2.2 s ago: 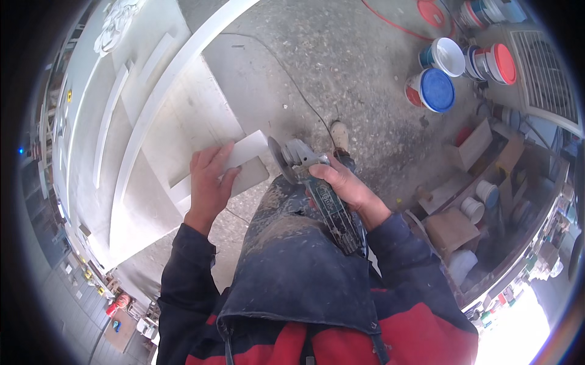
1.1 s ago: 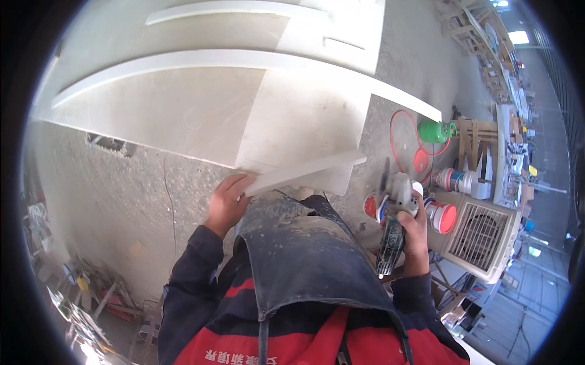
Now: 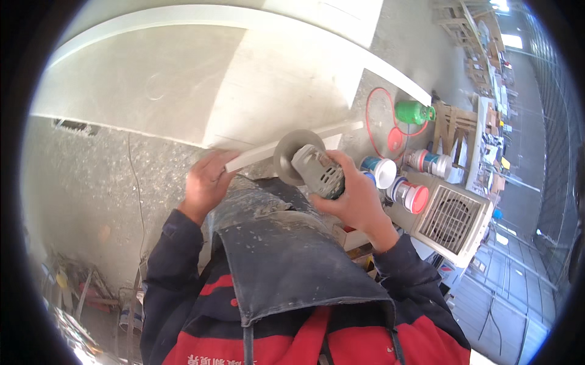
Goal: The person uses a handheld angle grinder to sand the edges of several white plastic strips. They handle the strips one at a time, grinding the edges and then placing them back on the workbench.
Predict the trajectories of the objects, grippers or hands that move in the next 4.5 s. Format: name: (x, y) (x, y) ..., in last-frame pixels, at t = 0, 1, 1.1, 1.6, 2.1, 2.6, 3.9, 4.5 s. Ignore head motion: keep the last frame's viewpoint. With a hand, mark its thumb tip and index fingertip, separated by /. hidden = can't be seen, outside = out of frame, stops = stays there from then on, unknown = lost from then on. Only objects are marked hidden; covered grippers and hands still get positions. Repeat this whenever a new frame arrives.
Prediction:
angle grinder: (315, 170) (267, 192) (277, 186) (387, 171) (287, 180) (318, 158) (336, 174) (289, 171)
medium-length white strip: (283, 148) (291, 143) (293, 140) (287, 141) (291, 133) (287, 137) (273, 134) (276, 132)
left hand: (234, 168)/(237, 153) (234, 166)/(239, 151) (234, 166)/(238, 151) (230, 165)/(232, 152) (244, 166)/(245, 149) (243, 166)/(243, 152) (217, 167)/(222, 142) (212, 167)/(223, 142)
right hand: (315, 199)/(329, 155) (279, 219)/(279, 170) (287, 216)/(291, 166) (378, 165)/(400, 146) (295, 210)/(298, 157) (320, 190)/(331, 145) (331, 199)/(350, 163) (295, 198)/(304, 155)

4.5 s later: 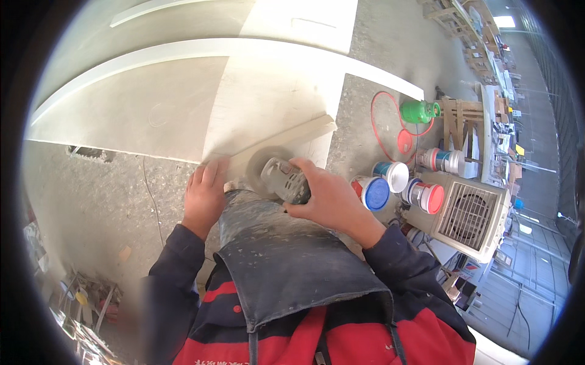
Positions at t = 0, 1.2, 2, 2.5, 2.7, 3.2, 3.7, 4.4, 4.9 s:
angle grinder: (283, 180) (324, 160) (340, 154) (308, 166) (297, 171) (323, 163) (314, 165) (382, 196) (380, 206)
medium-length white strip: (272, 146) (268, 147) (269, 149) (268, 148) (269, 148) (269, 149) (273, 149) (250, 139) (267, 145)
left hand: (217, 183)/(224, 159) (210, 181)/(220, 157) (209, 182)/(217, 159) (209, 181)/(219, 158) (209, 181)/(219, 158) (213, 183)/(222, 159) (213, 182)/(224, 159) (206, 196)/(201, 189) (284, 206)/(273, 203)
right hand: (291, 204)/(296, 163) (324, 185)/(338, 149) (333, 175)/(353, 148) (307, 194)/(323, 157) (298, 199)/(313, 161) (318, 190)/(335, 153) (311, 191)/(327, 153) (377, 178)/(395, 163) (379, 198)/(391, 185)

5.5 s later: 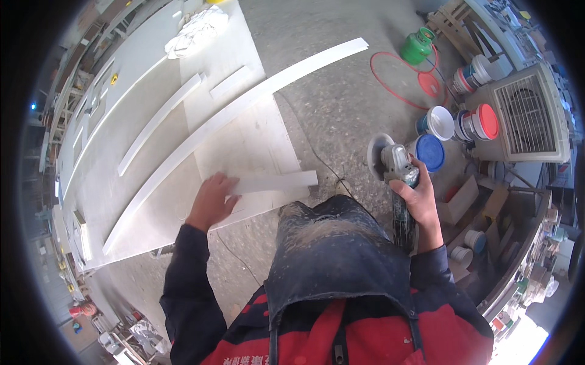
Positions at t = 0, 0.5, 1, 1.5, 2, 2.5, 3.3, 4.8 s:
angle grinder: (400, 187) (309, 192) (319, 177) (330, 172) (324, 173) (362, 204) (358, 209) (385, 228)
medium-length white strip: (265, 183) (271, 183) (270, 184) (274, 182) (272, 182) (267, 178) (265, 181) (202, 57)
left hand: (237, 197)/(237, 184) (252, 209)/(247, 209) (255, 212)/(251, 210) (252, 210)/(249, 209) (254, 211)/(251, 210) (244, 205)/(239, 201) (246, 206)/(241, 201) (191, 78)/(182, 70)
right hand: (393, 182)/(406, 159) (316, 215)/(319, 175) (323, 200)/(332, 164) (331, 197)/(344, 161) (326, 196)/(338, 162) (356, 172)/(345, 187) (348, 174)/(340, 186) (407, 208)/(388, 207)

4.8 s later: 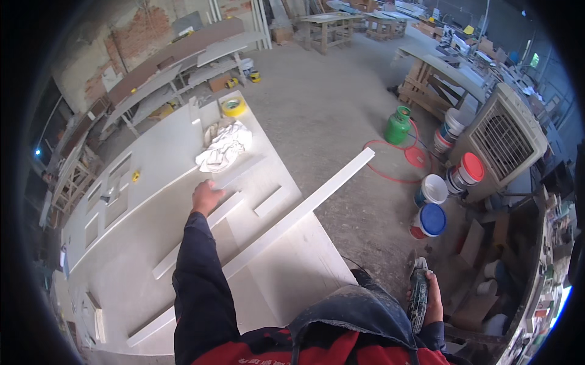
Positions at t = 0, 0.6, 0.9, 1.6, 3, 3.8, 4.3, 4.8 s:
angle grinder: (418, 292) (419, 280) (413, 276) (412, 280) (415, 287) (412, 287) (418, 289) (427, 284)
short white strip: (270, 202) (270, 202) (271, 197) (243, 171) (238, 173) stops
long white strip: (262, 242) (262, 242) (262, 242) (262, 242) (254, 237) (295, 252) (298, 281) (287, 283)
left hand: (223, 193)/(212, 183) (227, 193)/(220, 183) (274, 210)/(270, 201) (238, 185)/(233, 171) (232, 254)/(227, 254) (243, 279)/(243, 286) (260, 304)/(256, 309) (266, 300)/(256, 297)
right hand: (430, 271)/(416, 276) (431, 257)/(415, 265) (423, 253)/(408, 263) (422, 259)/(409, 268) (426, 266)/(410, 274) (422, 266)/(410, 270) (431, 264)/(413, 270) (437, 261)/(422, 267)

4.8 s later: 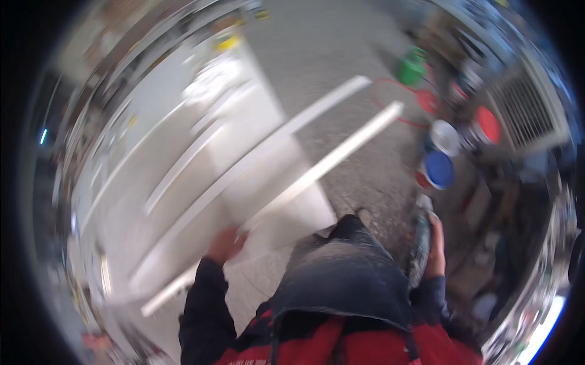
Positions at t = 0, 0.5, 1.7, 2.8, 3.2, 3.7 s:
angle grinder: (420, 239) (432, 216) (409, 172) (413, 178) (447, 188) (444, 167)
long white strip: (265, 214) (265, 213) (271, 205) (285, 206) (246, 249) (243, 247)
left hand: (248, 233)/(240, 229) (273, 216)/(263, 218) (317, 185)/(304, 187) (321, 191)/(310, 184) (213, 253)/(217, 271) (219, 250)/(221, 251)
right hand: (435, 214)/(418, 218) (445, 202)/(430, 209) (416, 150)/(406, 154) (418, 158)/(407, 164) (439, 161)/(435, 157) (441, 156)/(436, 150)

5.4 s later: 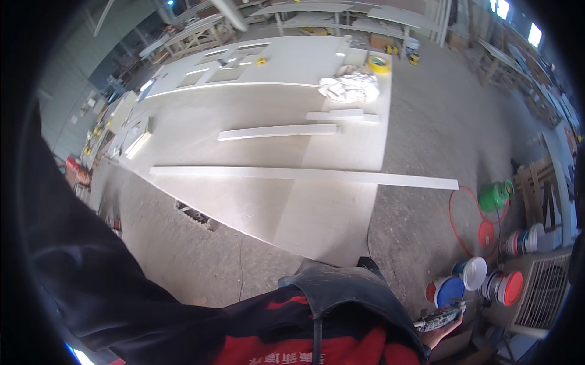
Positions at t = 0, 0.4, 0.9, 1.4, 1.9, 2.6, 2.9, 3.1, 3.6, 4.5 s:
angle grinder: (439, 318) (442, 322) (444, 325) (436, 328) (407, 338) (430, 300) (434, 287) (436, 282) (439, 273) (440, 273)
long white strip: hidden (496, 1) (294, 209) (281, 221) (294, 225) (343, 222) (414, 234) (412, 232) (416, 235) (413, 237)
right hand: (450, 314)/(461, 308) (459, 323)/(463, 312) (462, 326)/(463, 313) (449, 326)/(454, 316) (440, 335)/(428, 323) (447, 283)/(433, 281) (443, 269)/(429, 269) (444, 266)/(431, 265) (447, 257)/(431, 257) (449, 258)/(430, 260)

